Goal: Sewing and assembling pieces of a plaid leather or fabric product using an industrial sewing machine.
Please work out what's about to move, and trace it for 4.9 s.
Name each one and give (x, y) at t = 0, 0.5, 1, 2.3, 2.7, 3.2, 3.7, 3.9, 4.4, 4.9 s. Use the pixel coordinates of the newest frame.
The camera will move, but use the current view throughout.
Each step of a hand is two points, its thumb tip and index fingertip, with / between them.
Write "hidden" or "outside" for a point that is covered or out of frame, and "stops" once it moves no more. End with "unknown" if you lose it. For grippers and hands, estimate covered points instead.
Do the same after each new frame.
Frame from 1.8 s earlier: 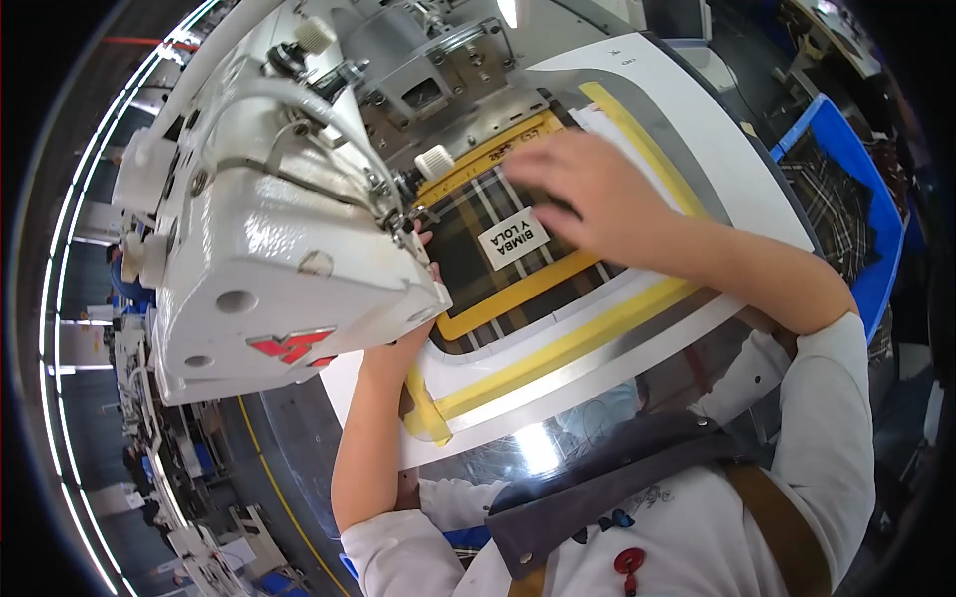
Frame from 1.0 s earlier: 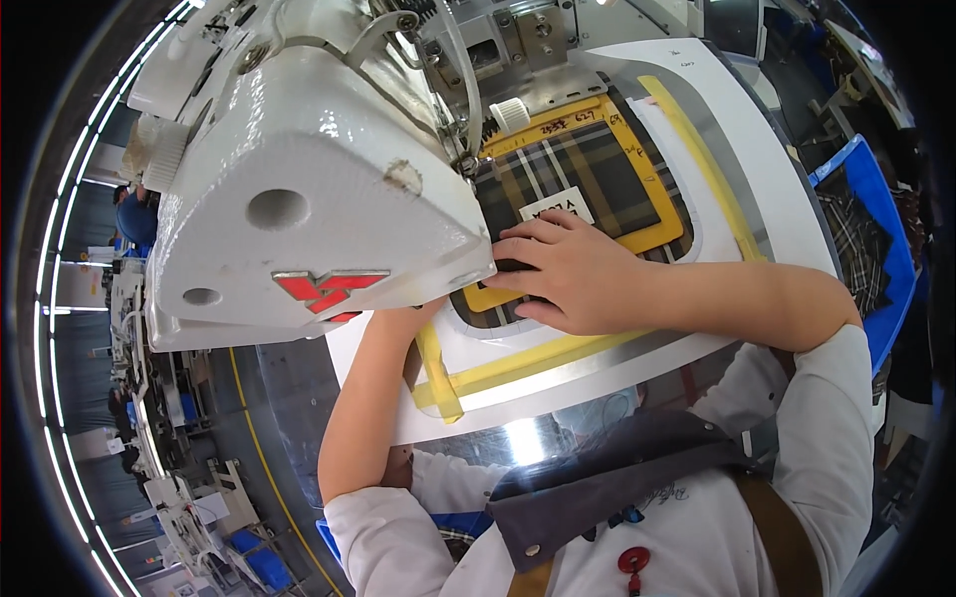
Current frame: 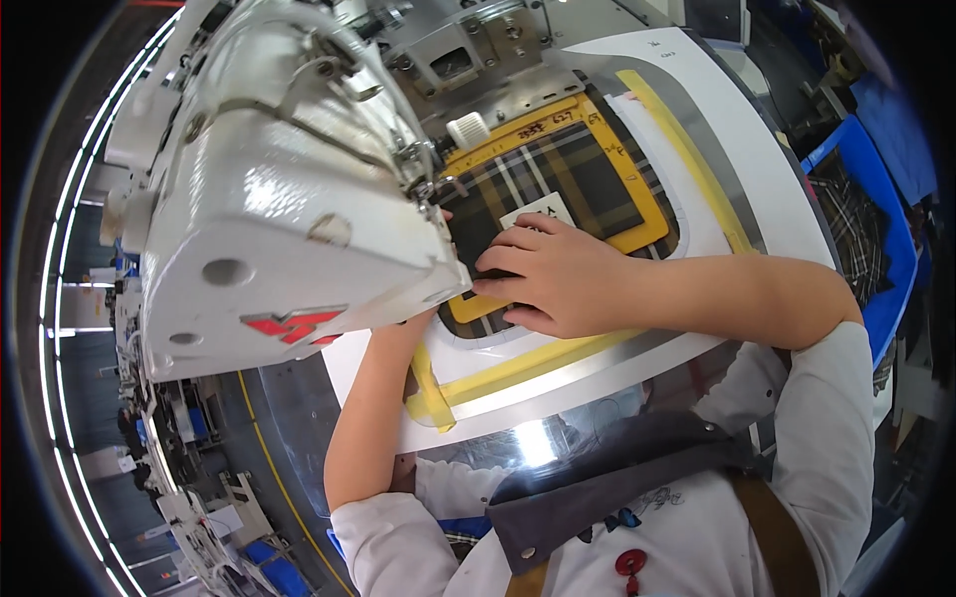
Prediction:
plaid fabric piece with BIMBA Y LOLA label: (538, 210) (538, 206) (545, 207) (544, 201) (543, 248) (548, 251) (547, 261) (555, 278) (570, 300) (569, 297)
left hand: (443, 243)/(441, 226) (441, 247)/(433, 213) (436, 248)/(440, 229) (424, 233)/(433, 207) (413, 267)/(420, 244) (421, 253)/(411, 230) (467, 321)/(452, 282) (518, 356)/(519, 299) (520, 336)/(506, 278) (520, 341)/(503, 277)
right hand: (512, 320)/(484, 294) (512, 315)/(489, 291) (513, 313)/(493, 289) (509, 292)/(489, 271) (483, 257)/(456, 233) (503, 267)/(468, 245) (558, 255)/(530, 209) (568, 243)/(553, 210) (632, 289)/(617, 238) (636, 281)/(628, 225)

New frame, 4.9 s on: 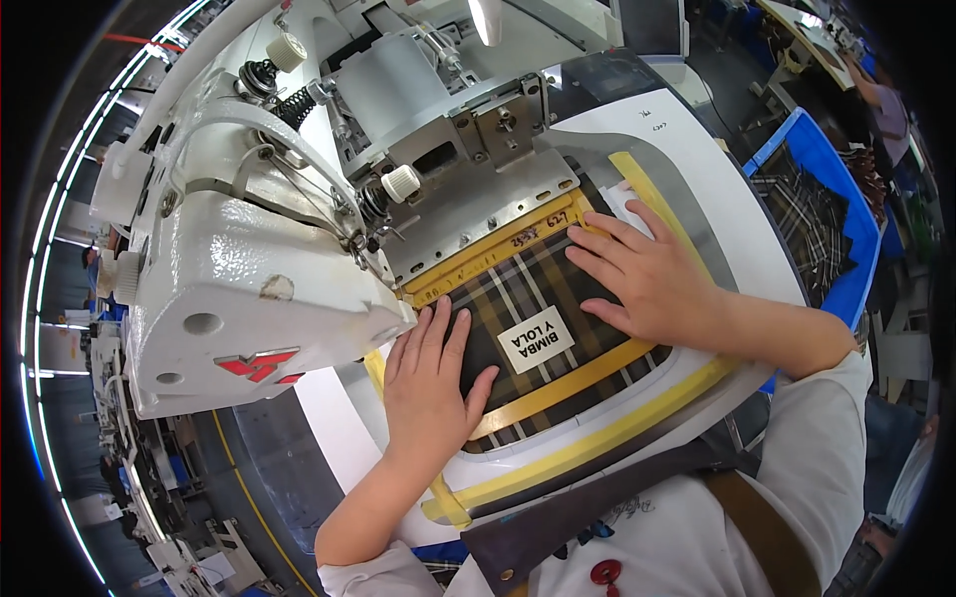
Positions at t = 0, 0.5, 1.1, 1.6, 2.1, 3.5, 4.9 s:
plaid fabric piece with BIMBA Y LOLA label: (527, 325) (531, 327) (527, 330) (528, 325) (534, 323) (500, 319) (494, 377)
left hand: (485, 371)/(463, 312) (495, 372)/(476, 318) (487, 372)/(471, 322) (525, 358)/(502, 305) (563, 345)/(541, 286) (580, 386)/(577, 343) (528, 385)/(496, 349)
right hand: (592, 304)/(579, 251) (606, 303)/(590, 250) (602, 306)/(583, 254) (598, 310)/(579, 255) (603, 312)/(581, 259) (620, 358)/(606, 331) (578, 347)/(562, 331)

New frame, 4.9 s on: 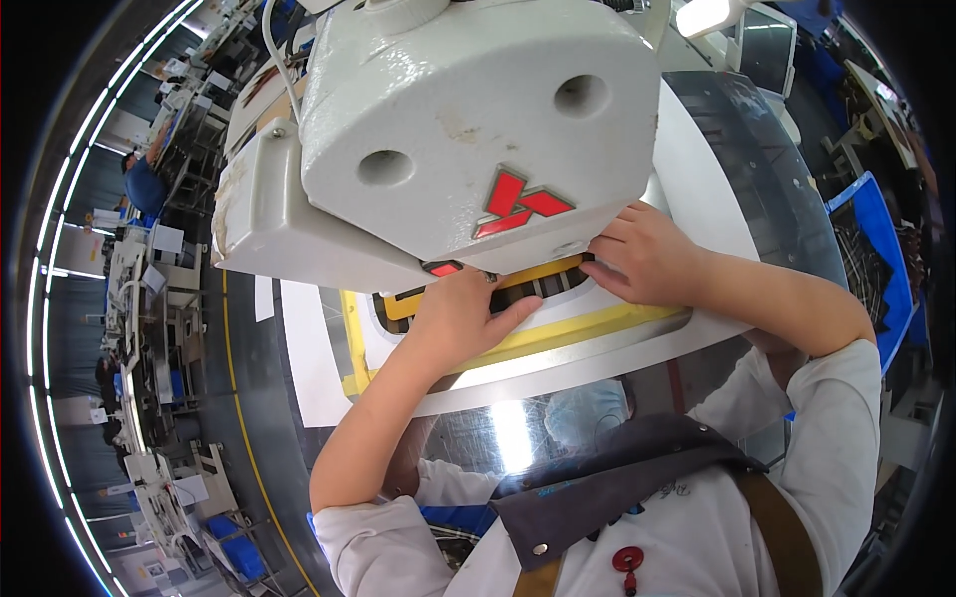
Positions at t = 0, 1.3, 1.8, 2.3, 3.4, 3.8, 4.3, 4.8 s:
plaid fabric piece with BIMBA Y LOLA label: (500, 284) (484, 265) (484, 265) (499, 341) hidden hidden hidden hidden
left hand: (535, 304)/(510, 264) (540, 455)/(564, 415) (557, 438)/(585, 393) (430, 442)/(439, 408) (521, 314)/(530, 293) (494, 289)/(496, 273) (504, 300)/(504, 287) (511, 302)/(514, 292)
right hand: (595, 269)/(580, 247) (609, 255)/(606, 250) (678, 229)/(678, 220) (724, 372)/(729, 360) (868, 461)/(866, 464) (824, 410)/(830, 403) (826, 382)/(825, 378) (831, 386)/(834, 382)

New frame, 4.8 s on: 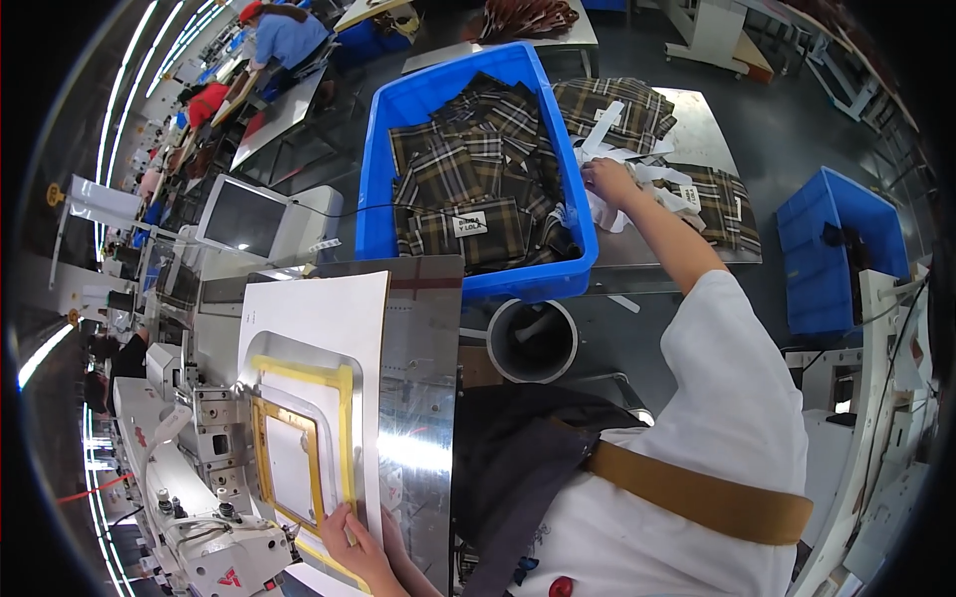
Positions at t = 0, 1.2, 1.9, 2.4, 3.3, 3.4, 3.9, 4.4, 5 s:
white rounded strip: hidden (342, 500) (406, 542) stops
thin white backing strip: hidden (362, 485) (390, 523) (389, 544) (330, 490) (331, 490) (333, 471) (322, 477) (318, 447)
left hand: (346, 516)/(345, 510) (409, 496)/(325, 474) (412, 539)/(401, 537) (338, 521)/(337, 520) (379, 516)/(337, 505) (381, 515)/(337, 505) (379, 517)/(338, 509) (382, 523)/(352, 515) outside
right hand: (585, 186)/(582, 182) (352, 470)/(308, 453) (403, 527)/(376, 511) (379, 511)/(391, 492) (334, 484)/(337, 462) (333, 479)/(334, 457) (327, 427)/(323, 400) (318, 440)/(318, 424) (321, 411)/(309, 397)

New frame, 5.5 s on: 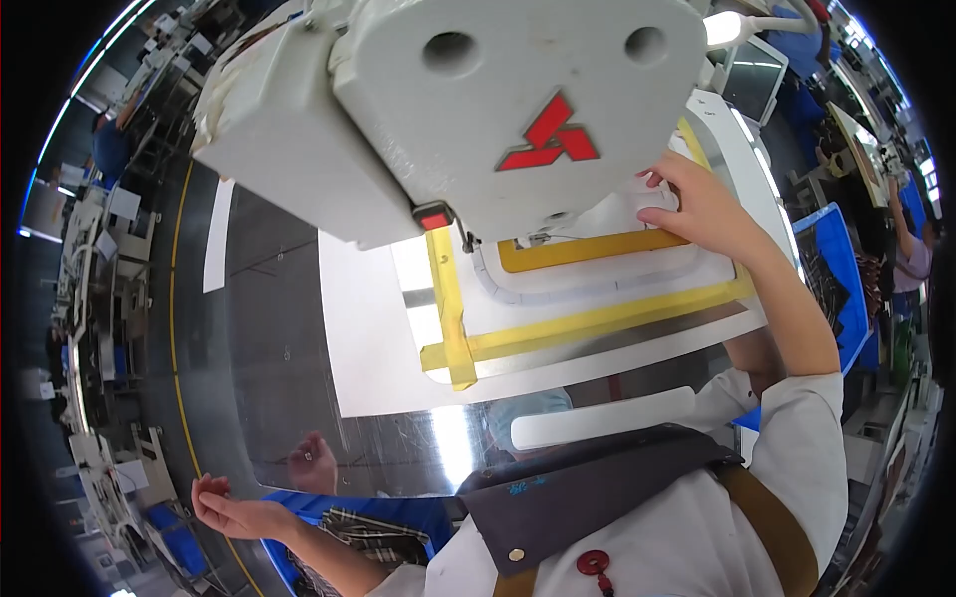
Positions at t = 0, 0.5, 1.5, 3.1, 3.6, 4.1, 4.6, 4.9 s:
thin white backing strip: (620, 213) (592, 217) (576, 215) (524, 251) (558, 237) (565, 230) hidden hidden
left hand: (201, 494)/(197, 477) (291, 450)/(291, 427) (498, 362)/(500, 331) (532, 322)/(532, 271) (537, 332)/(525, 262) (546, 348)/(546, 291) (546, 384)/(553, 354) (185, 498)/(175, 457)
right hand: (650, 212)/(634, 171) (615, 192)/(611, 157) (596, 207)/(597, 199) (522, 246)/(529, 234) (581, 220)/(589, 188) (639, 223)/(640, 215) (549, 290)/(518, 253) (638, 281)/(612, 231)

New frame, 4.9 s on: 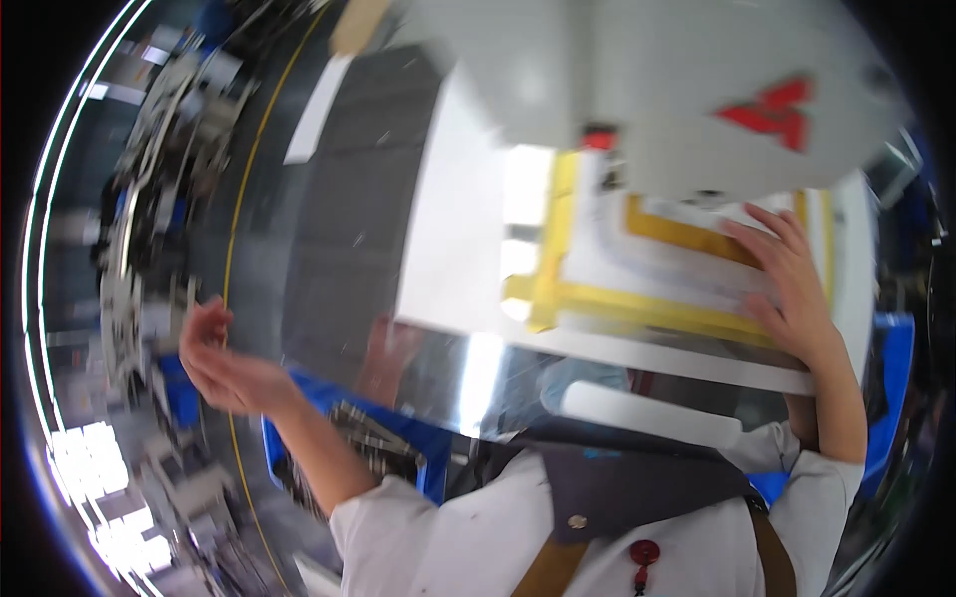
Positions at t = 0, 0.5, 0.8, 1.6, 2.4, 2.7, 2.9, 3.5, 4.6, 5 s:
plain plaid fabric panel: hidden hidden hidden (421, 330) (515, 273) (590, 259) (655, 234) (676, 219) (727, 207) (740, 208)
left hand: (204, 355)/(209, 311) (351, 329)/(345, 320) (346, 328)/(351, 320) (452, 313)/(453, 284) (533, 148)/(523, 116) (480, 184)/(481, 145) (507, 133)/(509, 108) (512, 148)/(510, 126) (595, 345)/(618, 286) (563, 317)/(585, 270)
right hand: (738, 294)/(731, 235) (671, 402)/(662, 360) (674, 389)/(668, 348) (518, 332)/(469, 333) (609, 307)/(582, 282) (686, 321)/(667, 288) (751, 323)/(742, 291) (782, 163)/(784, 159) (732, 358)/(748, 323) (724, 361)/(740, 327)

